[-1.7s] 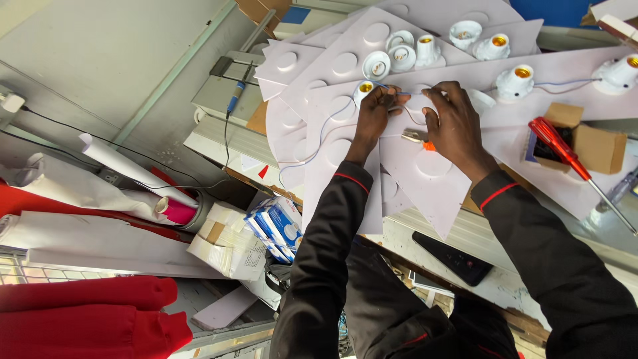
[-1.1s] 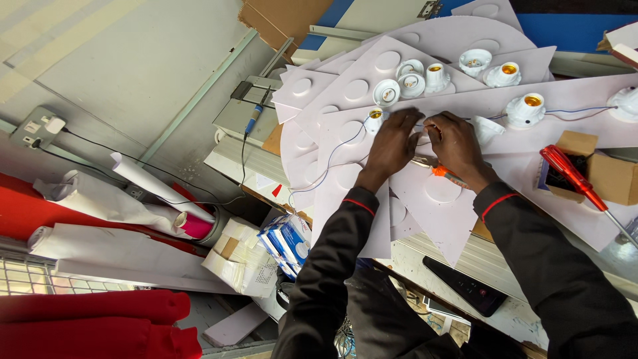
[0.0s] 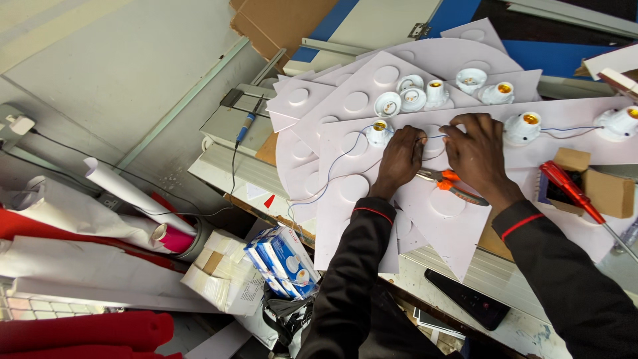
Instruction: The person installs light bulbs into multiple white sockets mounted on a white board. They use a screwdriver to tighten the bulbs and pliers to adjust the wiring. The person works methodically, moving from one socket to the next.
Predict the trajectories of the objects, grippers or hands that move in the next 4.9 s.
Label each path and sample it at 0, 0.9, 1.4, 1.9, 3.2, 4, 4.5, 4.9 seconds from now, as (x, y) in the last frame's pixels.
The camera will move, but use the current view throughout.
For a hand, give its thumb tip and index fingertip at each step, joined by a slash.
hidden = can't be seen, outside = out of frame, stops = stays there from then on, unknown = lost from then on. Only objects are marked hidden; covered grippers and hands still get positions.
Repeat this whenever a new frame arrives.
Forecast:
thin blue and brown wire pair: (330, 174) (332, 173) (333, 175) (345, 173) (340, 178) (344, 174) stops

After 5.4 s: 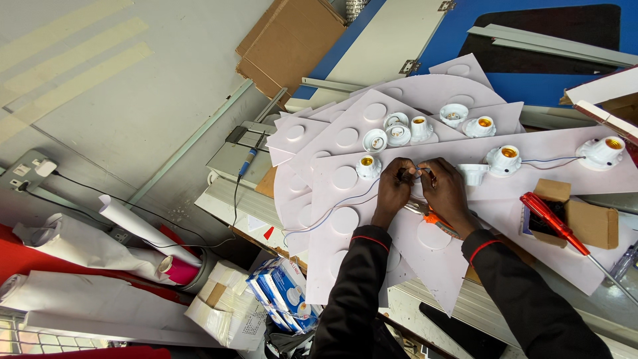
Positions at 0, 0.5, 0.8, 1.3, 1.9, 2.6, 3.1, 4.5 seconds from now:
white bulb socket: (473, 175) (473, 175) (472, 173) (471, 171) (450, 170) (438, 173) (433, 174) (424, 175)
left hand: (412, 167)/(414, 171) (412, 163)/(414, 167) (413, 163)/(416, 164) (414, 163)/(416, 163) (428, 170)/(428, 161) (410, 178)/(413, 176) (415, 180)/(417, 166) (404, 174)/(410, 168)
right hand: (421, 170)/(419, 167) (428, 169)/(421, 165) (449, 165)/(441, 158) (481, 171)/(478, 159) (459, 167)/(453, 156) (444, 176)/(441, 164) (443, 170)/(437, 161) (435, 170)/(428, 165)

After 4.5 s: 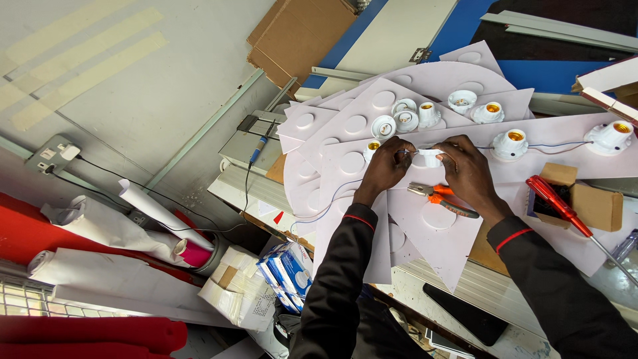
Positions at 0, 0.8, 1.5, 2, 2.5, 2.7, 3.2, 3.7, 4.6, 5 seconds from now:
thin blue and brown wire pair: (335, 194) (333, 199) (333, 199) (339, 193) (346, 189) stops
left hand: (409, 157)/(415, 152) (407, 161)/(411, 157) (405, 161)/(413, 154) (413, 161)/(416, 148) (426, 155)/(432, 149) (429, 155)/(433, 151) (428, 147)/(429, 147) (424, 157)/(427, 155) (432, 151)/(433, 145) (430, 150)/(431, 146)

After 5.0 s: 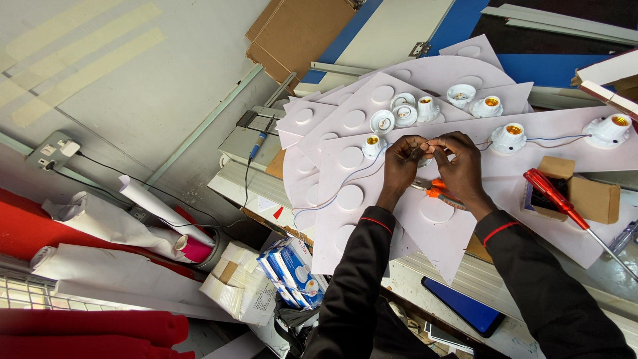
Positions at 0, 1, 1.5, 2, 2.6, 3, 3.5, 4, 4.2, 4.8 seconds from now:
left hand: (427, 145)/(428, 141) (428, 149)/(427, 143) (419, 149)/(425, 148) (423, 155)/(425, 155) (420, 161)/(423, 158) (422, 163)/(425, 156) (424, 168)/(429, 159) stops
right hand: (433, 147)/(429, 142) (432, 147)/(429, 148) (432, 147)/(430, 149) (432, 150)/(431, 153) (439, 153)/(435, 150) (459, 186)/(453, 173) (508, 334)/(486, 315) (489, 325)/(470, 295) (498, 324)/(481, 302) (487, 309)/(474, 289)

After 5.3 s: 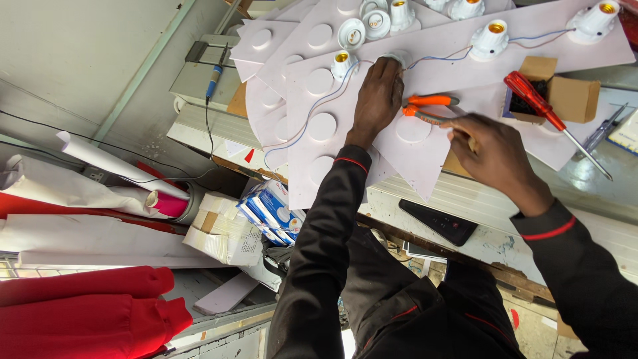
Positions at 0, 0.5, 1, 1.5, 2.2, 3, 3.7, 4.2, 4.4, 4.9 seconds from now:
white bulb socket: (397, 59) (399, 64) (396, 62) (400, 59) (406, 69) (406, 69) (406, 68) (407, 58) (406, 60) (407, 71)
left hand: (396, 83)/(400, 74) (398, 81)/(401, 74) (396, 78)/(399, 76) (399, 83)/(400, 75) (406, 62)/(411, 57) (396, 68)/(406, 58) (401, 65)/(407, 67) (405, 67)/(407, 70) (401, 73)/(404, 71) (401, 89)/(410, 49)
right hand: (454, 138)/(443, 127) (427, 72)/(415, 53) (413, 75)/(411, 64) (416, 62)/(414, 58) (416, 61)/(416, 55) (414, 59)/(409, 57) (415, 68)/(413, 60) (413, 67)/(412, 63) (412, 70)/(409, 67) (420, 58)/(419, 55)

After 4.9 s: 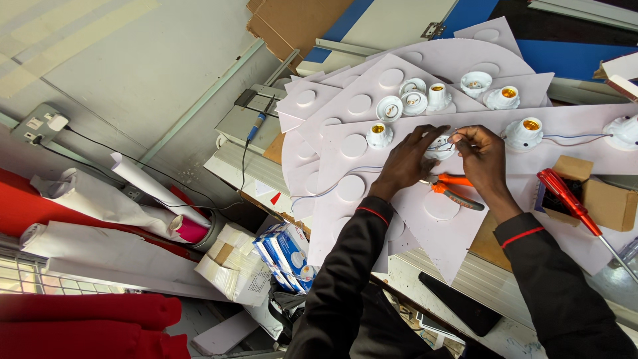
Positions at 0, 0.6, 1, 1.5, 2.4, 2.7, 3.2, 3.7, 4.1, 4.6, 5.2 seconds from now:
left hand: (433, 163)/(445, 129) (437, 161)/(427, 128) (438, 161)/(427, 127) (438, 162)/(432, 125) (438, 161)/(430, 126) (420, 145)/(430, 127) (431, 142)/(433, 140) (428, 148)/(427, 144) (427, 149)/(425, 147) (431, 159)/(431, 142) (438, 167)/(433, 139)
right hand: (455, 138)/(454, 135) (451, 141)/(447, 133) (451, 138)/(447, 132) (449, 139)/(444, 133) (442, 145)/(443, 138) (441, 142)/(441, 141) (440, 142)/(441, 141) (439, 144)/(441, 142) (439, 145)/(441, 144) (437, 147)/(441, 145) (443, 147)/(445, 143)

